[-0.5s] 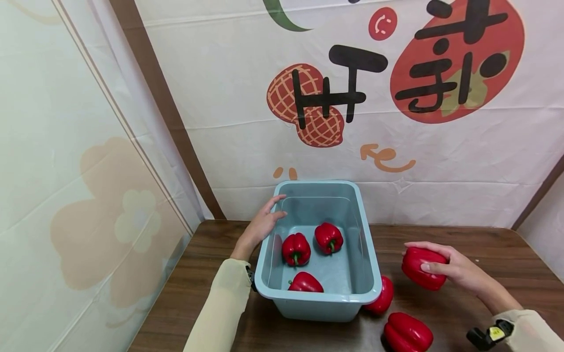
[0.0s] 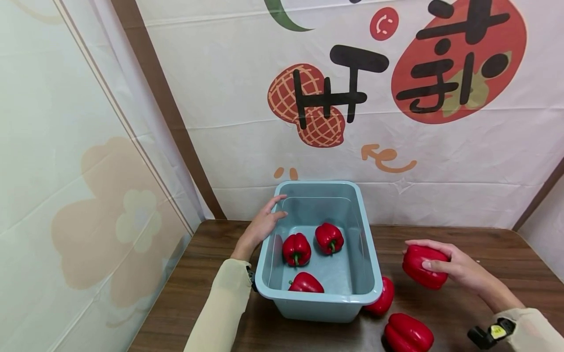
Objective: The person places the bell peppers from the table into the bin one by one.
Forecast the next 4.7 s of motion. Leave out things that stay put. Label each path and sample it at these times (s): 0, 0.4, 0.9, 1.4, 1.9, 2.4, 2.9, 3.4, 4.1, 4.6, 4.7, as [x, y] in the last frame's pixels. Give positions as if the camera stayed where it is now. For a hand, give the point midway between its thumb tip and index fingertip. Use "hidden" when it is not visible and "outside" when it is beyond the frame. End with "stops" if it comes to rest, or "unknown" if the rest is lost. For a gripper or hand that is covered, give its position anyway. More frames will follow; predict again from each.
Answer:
red bell pepper: [426, 266] [425, 261] [425, 256] [426, 252] [428, 249] [429, 247] [430, 245] [427, 244] stops
right hand: [404, 252] [403, 248] [403, 243] [405, 238] [406, 236] [408, 232] [407, 232] [406, 231] stops

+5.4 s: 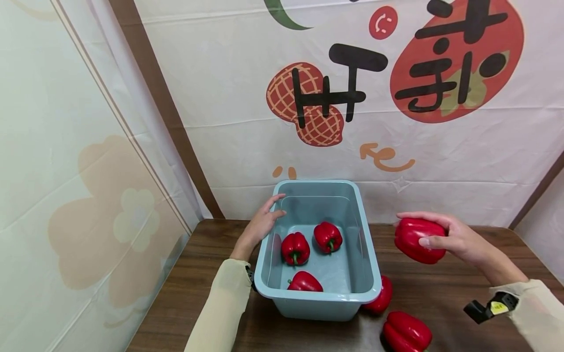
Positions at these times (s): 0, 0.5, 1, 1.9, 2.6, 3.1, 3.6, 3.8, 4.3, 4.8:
red bell pepper: [420, 241] [419, 239] [412, 235] [392, 230] [379, 226] [369, 221] [357, 217] [352, 218] [342, 219] [333, 229]
right hand: [399, 228] [396, 226] [390, 224] [371, 219] [358, 216] [348, 211] [336, 210] [330, 210] [320, 212] [313, 222]

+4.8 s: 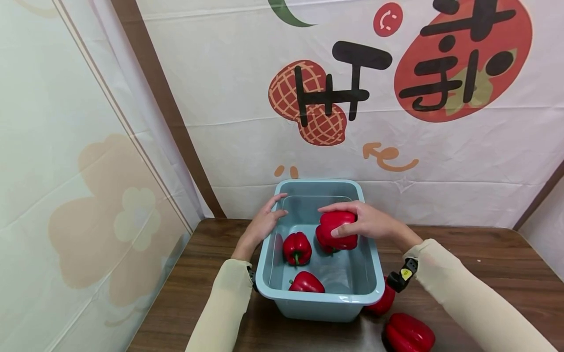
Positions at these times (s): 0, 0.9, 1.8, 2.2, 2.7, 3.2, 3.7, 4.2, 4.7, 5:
red bell pepper: [337, 231] [337, 237] [337, 238] [334, 285] stops
right hand: [315, 222] [313, 231] [312, 232] [311, 231] [311, 231] [313, 229] [318, 221] [327, 219] [347, 216] [357, 215]

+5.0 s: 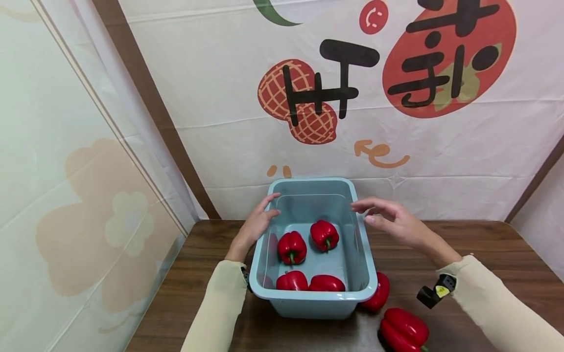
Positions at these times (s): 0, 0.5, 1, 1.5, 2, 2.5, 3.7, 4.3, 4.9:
red bell pepper: [405, 330] [405, 330] [405, 330] [405, 330] [405, 330] [405, 330] [405, 329] [409, 328] [411, 316]
right hand: [349, 213] [373, 219] [384, 240] [384, 266] [384, 279] [385, 292] [386, 321] [391, 321] [394, 305]

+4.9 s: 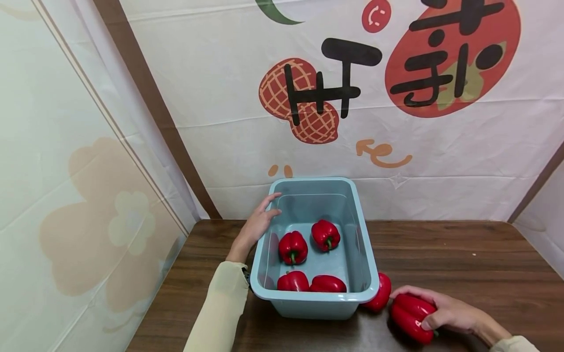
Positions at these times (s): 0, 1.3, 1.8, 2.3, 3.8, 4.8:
red bell pepper: [413, 318] [416, 312] [420, 301] [423, 284] [426, 271] [423, 264]
right hand: [396, 306] [397, 299] [401, 288] [403, 272] [405, 260] [403, 254]

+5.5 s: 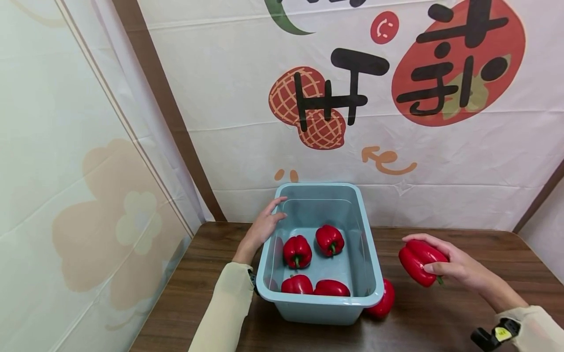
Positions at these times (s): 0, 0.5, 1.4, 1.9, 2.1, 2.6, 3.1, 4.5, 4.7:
red bell pepper: [423, 262] [417, 254] [414, 248] [414, 246] [413, 245] [409, 240] [402, 236] [383, 227] [381, 226]
right hand: [403, 254] [398, 246] [394, 240] [394, 239] [393, 239] [388, 234] [382, 230] [363, 221] [361, 220]

